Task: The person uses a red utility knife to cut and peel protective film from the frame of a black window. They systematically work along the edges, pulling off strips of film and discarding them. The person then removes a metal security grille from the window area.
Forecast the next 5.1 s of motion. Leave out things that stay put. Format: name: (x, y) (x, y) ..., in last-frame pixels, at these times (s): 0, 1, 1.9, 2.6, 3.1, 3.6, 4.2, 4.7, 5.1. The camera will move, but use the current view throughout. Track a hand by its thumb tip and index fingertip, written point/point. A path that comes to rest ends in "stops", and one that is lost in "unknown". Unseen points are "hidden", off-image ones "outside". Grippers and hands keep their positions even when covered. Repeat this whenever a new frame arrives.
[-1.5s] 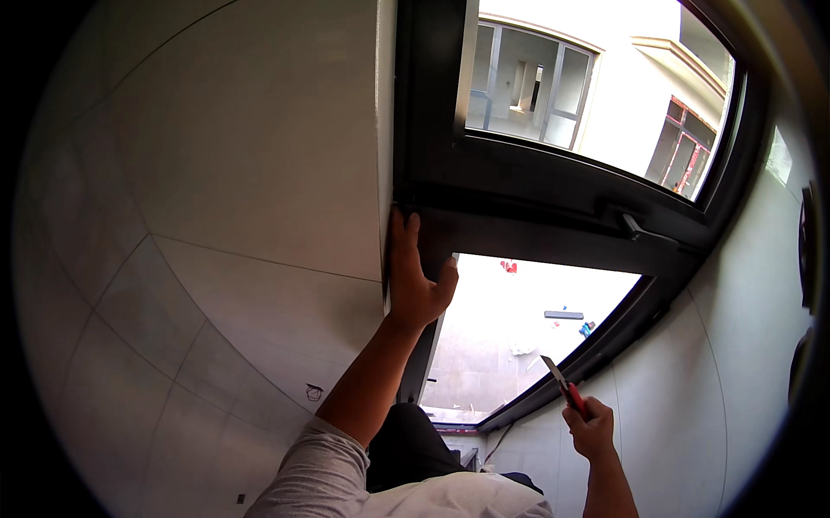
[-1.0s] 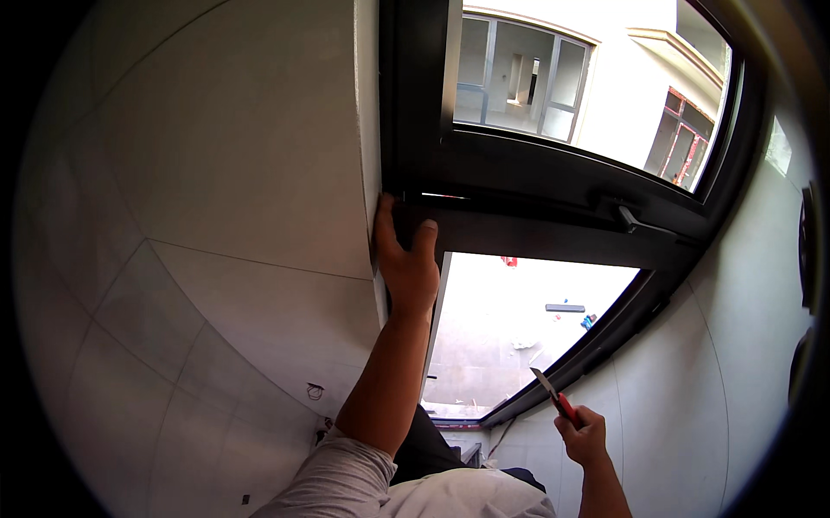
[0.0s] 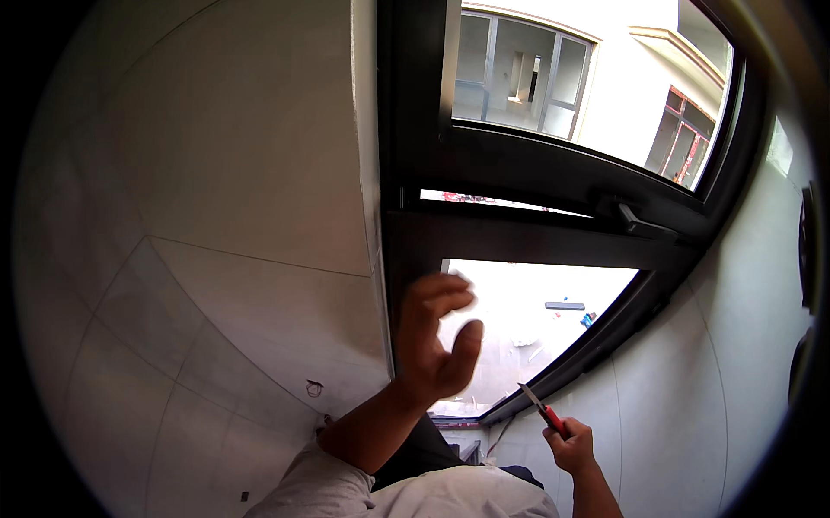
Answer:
red utility knife: (549, 414) (531, 426) (522, 427) (518, 430) (518, 422) (523, 439) (520, 438) (507, 421) (476, 411)
black-framed glass door: (512, 334) (506, 329) stops
left hand: (479, 329)/(470, 296) (466, 311)/(438, 263) (451, 289)/(432, 246) (443, 316)/(429, 275) (431, 333)/(416, 296) (434, 342)/(415, 309) (432, 432)/(426, 419) (474, 451)/(464, 435) (496, 413)/(491, 402)
right hand: (547, 431)/(553, 431) (532, 444)/(540, 445) (524, 442)/(532, 443) (521, 445)/(527, 444) (523, 437)/(527, 438) (524, 453)/(528, 453) (520, 451)/(527, 455) (515, 430)/(515, 443) (495, 427)/(487, 435)

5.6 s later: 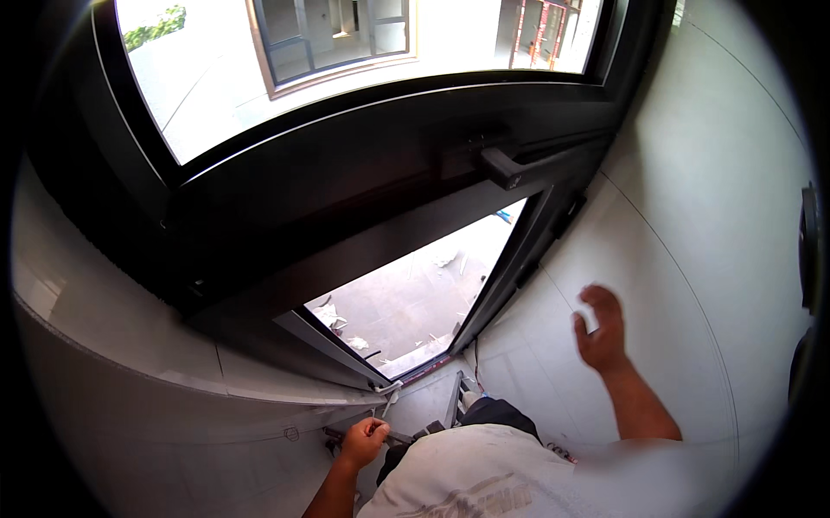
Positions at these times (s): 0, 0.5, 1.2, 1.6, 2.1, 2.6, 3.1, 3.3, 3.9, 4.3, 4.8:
red utility knife: (371, 422) (399, 432) (432, 434) (430, 434) (426, 423) (426, 415) (427, 417) (424, 415) (362, 482) outside outside
metal folding stepladder: (447, 408) (447, 408) (447, 408) (447, 408) (447, 408) (447, 408) (447, 408) (447, 408) (455, 453) (440, 474) (370, 496)
left hand: (389, 424)/(391, 426) (406, 436)/(403, 436) (438, 437)/(435, 426) (436, 438)/(431, 430) (438, 426)/(431, 424) (441, 421)/(433, 420) (439, 424)/(437, 423) (437, 420)/(439, 418) (365, 477)/(368, 471) outside/(354, 512) outside
right hand: (581, 322)/(586, 305) (747, 260)/(776, 242) (736, 284)/(760, 263) (476, 491)/(488, 485) (477, 493)/(491, 485) (473, 489)/(494, 480) (473, 494)/(496, 484) (469, 500)/(499, 483) (508, 471)/(496, 451) (490, 492)/(478, 483) outside

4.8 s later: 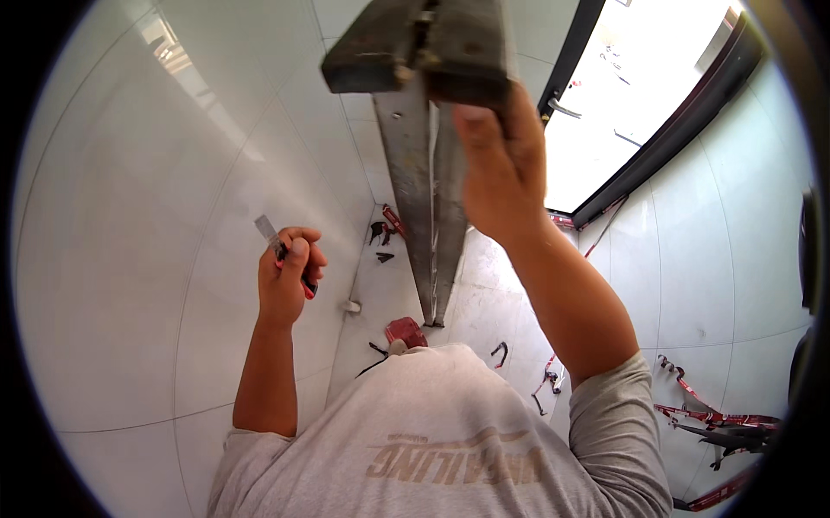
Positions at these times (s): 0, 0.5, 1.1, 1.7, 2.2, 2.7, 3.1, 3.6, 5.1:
red utility knife: (287, 258) (256, 280) (284, 277) (534, 229) (554, 175) (569, 112) (564, 122) (559, 114) (551, 110)
metal folding stepladder: (428, 155) (337, 142) (333, 164) (335, 157) stops
long red-and-white protective film strip: (590, 251) (590, 251) (590, 251) (590, 251) (590, 251) (590, 251) (590, 251) (590, 251) (575, 294)
left hand: (299, 235)/(315, 237) (269, 272)/(282, 272) (281, 252)/(307, 256) (538, 234)/(534, 233) (571, 180)/(562, 182) (582, 113)/(572, 117) (572, 126)/(561, 124) (566, 113)/(557, 113) (557, 113)/(545, 108)
right hand: (464, 101)/(456, 84) (242, 109)/(256, 90) (321, 194)/(318, 178) (588, 412)/(586, 413) (570, 336)/(567, 339) (595, 309)/(592, 313) (587, 290)/(584, 294) (603, 279)/(601, 283) (580, 319)/(577, 323)

